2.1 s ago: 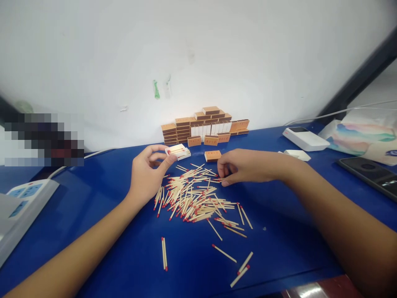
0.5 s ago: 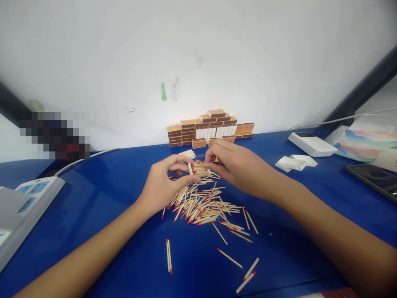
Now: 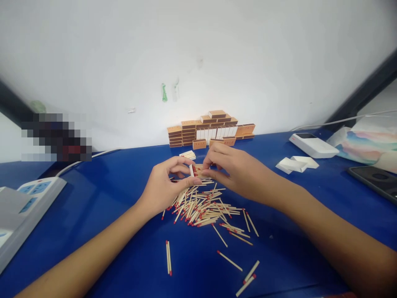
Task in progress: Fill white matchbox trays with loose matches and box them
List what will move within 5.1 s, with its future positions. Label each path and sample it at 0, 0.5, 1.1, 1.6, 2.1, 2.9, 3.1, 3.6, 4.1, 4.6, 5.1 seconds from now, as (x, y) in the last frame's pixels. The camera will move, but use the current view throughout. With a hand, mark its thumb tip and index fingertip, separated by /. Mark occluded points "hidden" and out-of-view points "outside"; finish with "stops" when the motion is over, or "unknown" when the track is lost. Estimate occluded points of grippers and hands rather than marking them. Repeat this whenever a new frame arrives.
white matchbox tray with matches: (198, 171) (184, 155) (187, 157) (189, 158) (202, 174) (201, 172) (198, 170) stops
small bunch of red-tipped matches: hidden hidden (212, 196) (213, 192) (203, 165) (203, 168) (200, 168) (200, 163) (206, 160) (197, 167) (198, 167)
left hand: (202, 180)/(194, 167) (182, 158)/(175, 151) (186, 162)/(180, 155) (189, 164)/(181, 157) (203, 181)/(195, 167) (202, 179)/(194, 167) (200, 176)/(193, 166) (196, 169)/(189, 163) (197, 171)/(190, 163) (199, 173)/(191, 164) (199, 175)/(193, 165)
right hand: (203, 172)/(207, 174) (211, 158)/(215, 162) (215, 197)/(222, 196) (215, 193)/(226, 194) (205, 166)/(210, 168) (207, 169)/(210, 174) (203, 169)/(205, 171) (206, 165)/(208, 167) (210, 160)/(210, 163) (202, 170)/(202, 172) (203, 169)/(201, 171)

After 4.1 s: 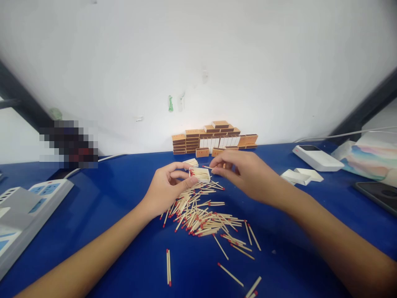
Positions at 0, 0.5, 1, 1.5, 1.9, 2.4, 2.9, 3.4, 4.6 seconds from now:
small bunch of red-tipped matches: (209, 168) (201, 175) (201, 175) (198, 172) hidden hidden hidden hidden hidden
left hand: (200, 178)/(194, 170) (202, 181)/(195, 171) (202, 183)/(196, 173) (199, 179)/(193, 171) (199, 179)/(192, 172) (202, 184)/(195, 174) (201, 184)/(194, 175) (197, 183)/(191, 175) (194, 177)/(187, 166)
right hand: (213, 169)/(213, 171) (205, 178)/(205, 180) (206, 177)/(204, 179) (206, 179)/(198, 181) (203, 179)/(198, 181) (203, 178)/(203, 182) (205, 175)/(205, 180) (204, 177)/(205, 182) (216, 173)/(216, 165)

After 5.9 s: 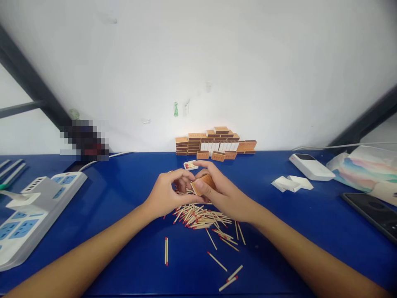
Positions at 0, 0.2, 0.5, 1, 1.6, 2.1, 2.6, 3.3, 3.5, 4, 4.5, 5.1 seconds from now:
orange matchbox sleeve: (203, 185) (199, 175) (194, 191) (194, 170) (180, 135) stops
white matchbox tray with matches: (190, 166) (190, 166) (190, 166) (190, 166) (190, 166) (193, 164) (191, 172) (192, 172) (191, 173) (198, 177) (195, 175) (192, 169)
orange matchbox sleeve: (246, 146) (246, 146) (246, 146) (246, 146) (246, 146) (246, 146) (246, 146) (246, 146) (246, 146) (248, 146) (249, 146) (210, 168)
left hand: (204, 201)/(195, 182) (194, 180)/(191, 182) (197, 182)/(193, 173) (196, 179)/(193, 164) (181, 141)/(176, 135) (194, 170)/(187, 166) (193, 178)/(188, 171) (192, 180)/(189, 170) (192, 180)/(192, 168) (196, 184)/(195, 174) (195, 182)/(193, 167) (193, 176)/(189, 163)
right hand: (196, 182)/(192, 166) (202, 171)/(197, 165) (194, 178)/(192, 185) (203, 164)/(201, 165) (215, 162)/(213, 166) (216, 167)/(213, 170) (194, 182)/(188, 161) (262, 150)/(260, 147) (258, 150)/(256, 146) (249, 148)/(257, 140) (249, 149)/(254, 150) (211, 157)/(209, 161)

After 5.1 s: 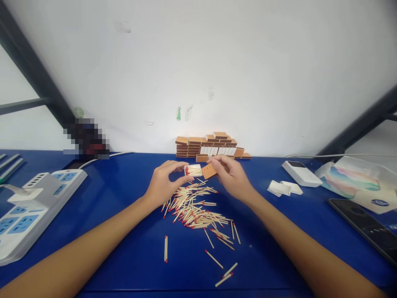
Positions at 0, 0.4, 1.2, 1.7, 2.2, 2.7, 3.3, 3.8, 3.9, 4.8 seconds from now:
white matchbox tray with matches: (193, 171) (196, 172) (200, 176) (198, 173) (197, 172) (197, 173) (198, 173) (203, 180) (200, 181) hidden
orange matchbox sleeve: (209, 171) (210, 168) (217, 173) (213, 173) (218, 169) (222, 173) (219, 172) (218, 173) (213, 176) (202, 177)
left hand: (193, 178)/(189, 165) (195, 180)/(192, 168) (201, 185)/(194, 173) (200, 182)/(193, 169) (197, 179)/(191, 169) (199, 182)/(191, 172) (198, 180)/(191, 171) (204, 190)/(196, 178) (205, 193)/(194, 179) (200, 185)/(193, 172)
right hand: (211, 160)/(208, 164) (213, 159)/(207, 166) (213, 165)/(210, 172) (212, 165)/(205, 169) (219, 159)/(213, 165) (219, 168)/(218, 164) (216, 164)/(214, 168) (208, 165)/(210, 172) (204, 169)/(205, 175) (202, 171)/(193, 164)

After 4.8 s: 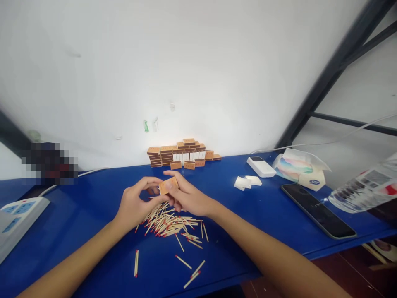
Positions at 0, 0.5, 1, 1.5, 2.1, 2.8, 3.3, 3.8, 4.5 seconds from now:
orange matchbox sleeve: (169, 186) (155, 145) (153, 150) stops
empty white matchbox tray: (246, 183) (246, 183) (246, 183) (246, 184) (161, 190) (152, 187) (151, 188) (148, 185) (146, 182)
pile of red-tipped matches: (166, 219) (166, 219) (166, 219) (166, 219) (166, 219) (166, 219) (166, 219) (155, 207) (156, 209)
pair of red-tipped matches: (195, 274) (195, 274) (195, 274) (195, 274) (195, 274) (191, 279) (183, 254) hidden hidden
red-tipped match: (184, 262) (184, 262) (184, 262) (184, 262) (184, 262) (184, 262) (178, 253) hidden hidden
pair of red-tipped matches: (136, 263) (136, 263) (136, 263) (136, 263) (136, 263) (136, 263) (136, 263) (136, 263) (145, 248)
left hand: (169, 195)/(162, 183) (163, 150)/(158, 143) (154, 148)/(147, 144) (135, 180)/(134, 183) (164, 194)/(163, 177) (157, 191)/(153, 182) (158, 191)/(154, 183) (154, 186)/(149, 179) (153, 183)/(147, 178)
right hand: (165, 181)/(162, 174) (185, 164)/(185, 165) (185, 168)/(187, 170) (243, 192)/(245, 182) (164, 197)/(164, 187) (191, 278)/(195, 277) (184, 253)/(187, 258) (171, 204)/(171, 203) (149, 244)/(153, 244)

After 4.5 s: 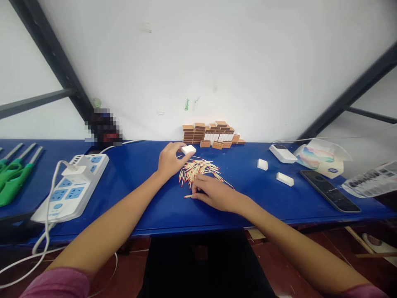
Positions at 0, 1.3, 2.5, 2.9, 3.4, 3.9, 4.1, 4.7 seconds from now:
empty white matchbox tray: (189, 150) (194, 150) (196, 152) (193, 149) (198, 155) stops
left hand: (192, 152)/(186, 148) (196, 155)/(191, 148) (200, 158)/(195, 150) (194, 155)/(190, 146) (196, 162)/(193, 153) stops
right hand: (193, 194)/(195, 195) (231, 189)/(240, 197) (214, 166)/(215, 168) (215, 163)/(215, 161) (211, 167)/(212, 165) (211, 167)/(216, 168) stops

